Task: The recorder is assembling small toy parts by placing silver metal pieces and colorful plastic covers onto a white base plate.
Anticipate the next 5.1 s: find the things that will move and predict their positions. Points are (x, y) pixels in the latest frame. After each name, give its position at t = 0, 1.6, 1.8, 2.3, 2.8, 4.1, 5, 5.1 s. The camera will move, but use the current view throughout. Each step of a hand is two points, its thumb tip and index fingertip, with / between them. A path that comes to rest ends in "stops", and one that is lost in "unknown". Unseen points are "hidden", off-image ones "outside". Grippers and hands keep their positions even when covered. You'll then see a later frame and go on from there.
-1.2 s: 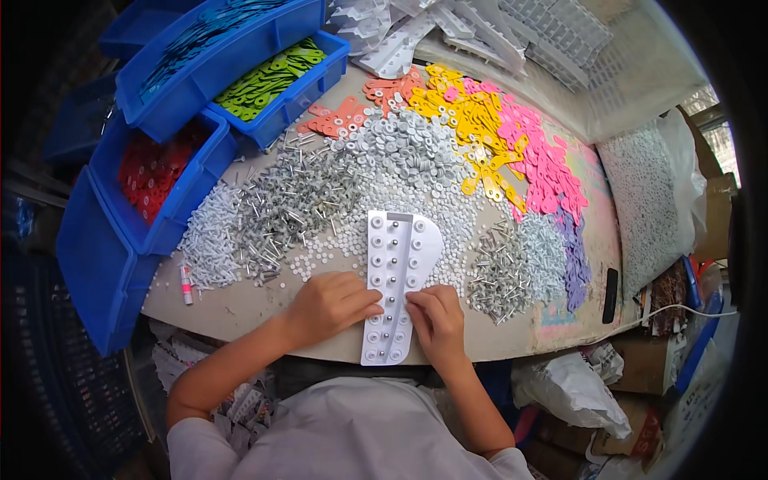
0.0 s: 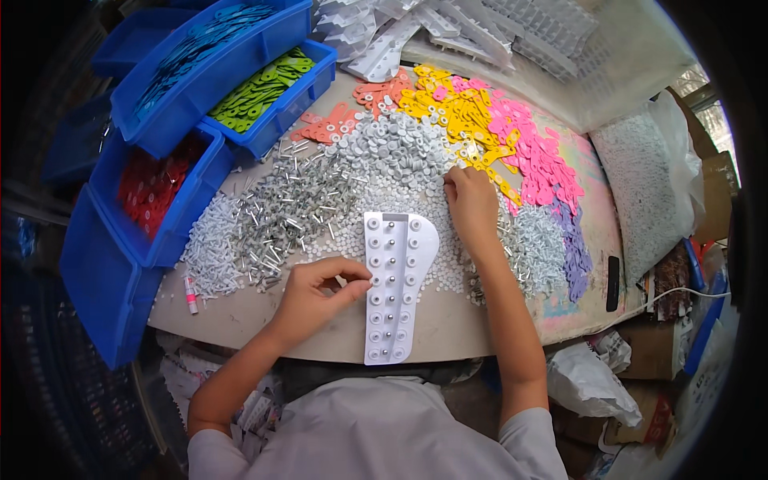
left hand: (366, 287)/(368, 277) (330, 148)/(329, 139) (331, 153)/(328, 145) (361, 297)/(368, 287) (375, 350)/(378, 344) (370, 343)/(375, 333) (377, 334)/(372, 327) (373, 337)/(368, 333)
right hand: (451, 185)/(453, 181) (420, 310)/(424, 304) (450, 259)/(453, 252) (433, 193)/(430, 187) (417, 329)/(415, 322) (409, 351)/(402, 329) (404, 342)/(402, 330) (404, 341)/(403, 330)

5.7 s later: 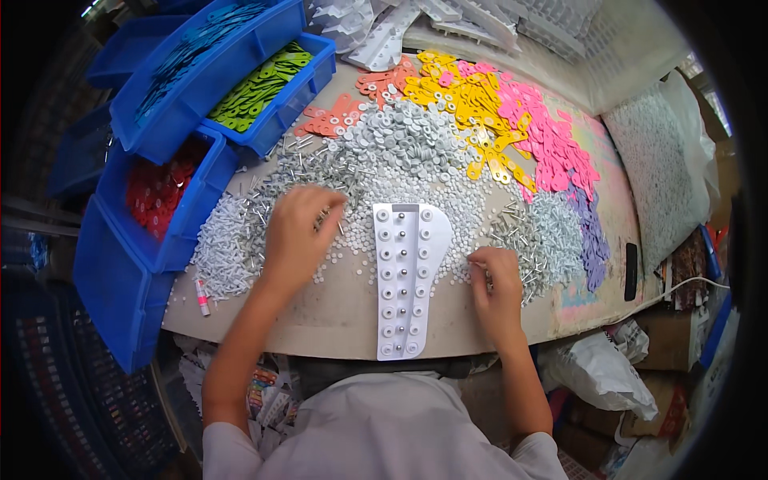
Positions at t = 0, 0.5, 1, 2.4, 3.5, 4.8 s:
left hand: (337, 208)/(337, 201) (330, 147)/(326, 140) (322, 172)/(321, 163) (387, 352)/(392, 347) (366, 309)/(366, 304) (162, 271)/(155, 258)
right hand: (477, 267)/(475, 261) (457, 187)/(457, 180) (444, 176)/(442, 170) (420, 347)/(419, 341) (405, 305)/(404, 305) (167, 183)/(172, 177)

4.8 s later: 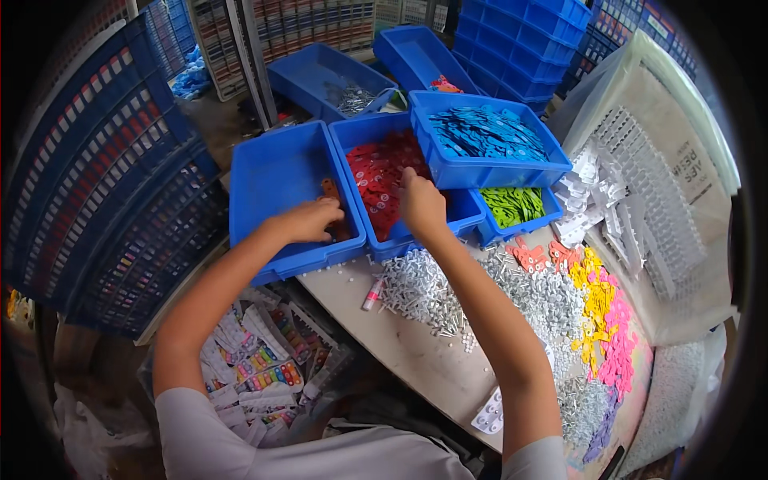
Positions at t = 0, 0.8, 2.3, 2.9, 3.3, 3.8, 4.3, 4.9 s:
red xylophone key: hidden (545, 330) (518, 353) (522, 356) (522, 357) hidden hidden hidden
orange xylophone key: hidden (320, 216) (533, 340) (536, 343) (547, 345) stops
left hand: (329, 236)/(334, 222) (317, 221)/(313, 221) (514, 332)/(510, 327) (523, 341)/(522, 333) (520, 276)/(534, 252) (449, 149)/(452, 128) (450, 151)/(447, 150) (443, 148)/(439, 147)
right hand: (403, 191)/(409, 190) (547, 338)/(548, 336) (521, 356)/(533, 346) (520, 356)/(549, 339) (524, 359)/(548, 345) (509, 283)/(515, 271) (483, 204)/(483, 204) (482, 217)/(479, 213)

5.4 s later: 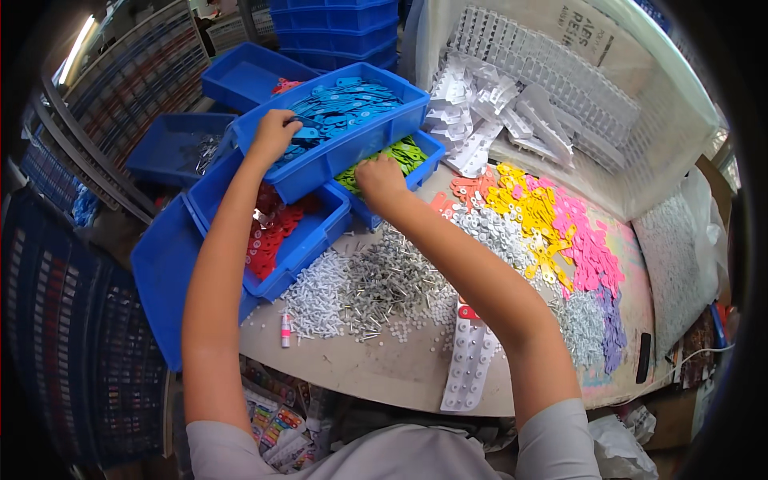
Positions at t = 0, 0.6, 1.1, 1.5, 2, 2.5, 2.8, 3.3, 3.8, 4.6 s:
blue xylophone key: hidden (277, 121) (445, 305) (455, 329) (447, 321) (479, 327) stops
green xylophone key: hidden (460, 258) (514, 338) (504, 342) (472, 344) stops
left hand: (298, 127)/(297, 123) (280, 107)/(279, 105) (432, 321)/(435, 304) (442, 333)/(444, 317) (442, 317)/(448, 314) (464, 331)/(465, 323) (468, 328)/(467, 315) (464, 311)/(463, 297) (420, 221)/(416, 211) (444, 308)/(446, 299)
right hand: (370, 184)/(367, 178) (475, 254)/(475, 251) (515, 340)/(522, 328) (504, 346)/(508, 343) (471, 347)/(478, 341) (468, 344)/(496, 319) (467, 344)/(501, 313) (467, 343)/(499, 314) (522, 291)/(527, 290) (527, 278)/(534, 273)

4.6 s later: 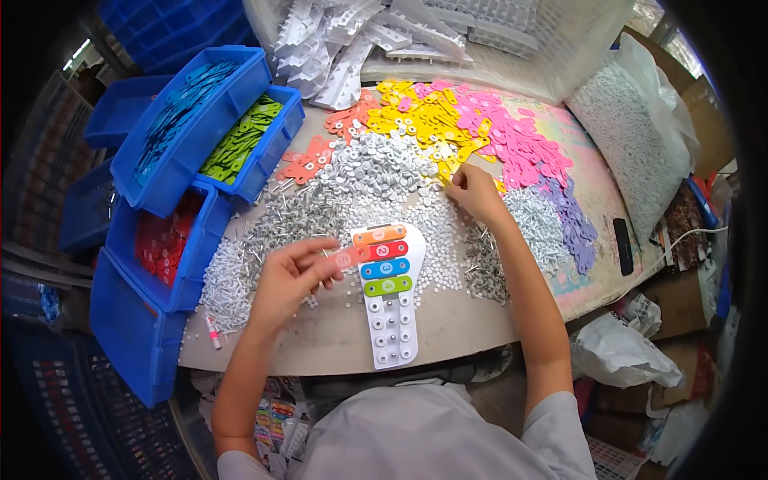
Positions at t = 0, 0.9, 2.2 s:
salmon xylophone key: (344, 258) (395, 306) (392, 304)
yellow xylophone key: (446, 179) (443, 310) (395, 321)
left hand: (334, 260)/(339, 249) (386, 306)/(375, 303) (384, 322)/(369, 291)
right hand: (449, 192)/(456, 183) (458, 303)/(463, 303) (406, 316)/(421, 313)

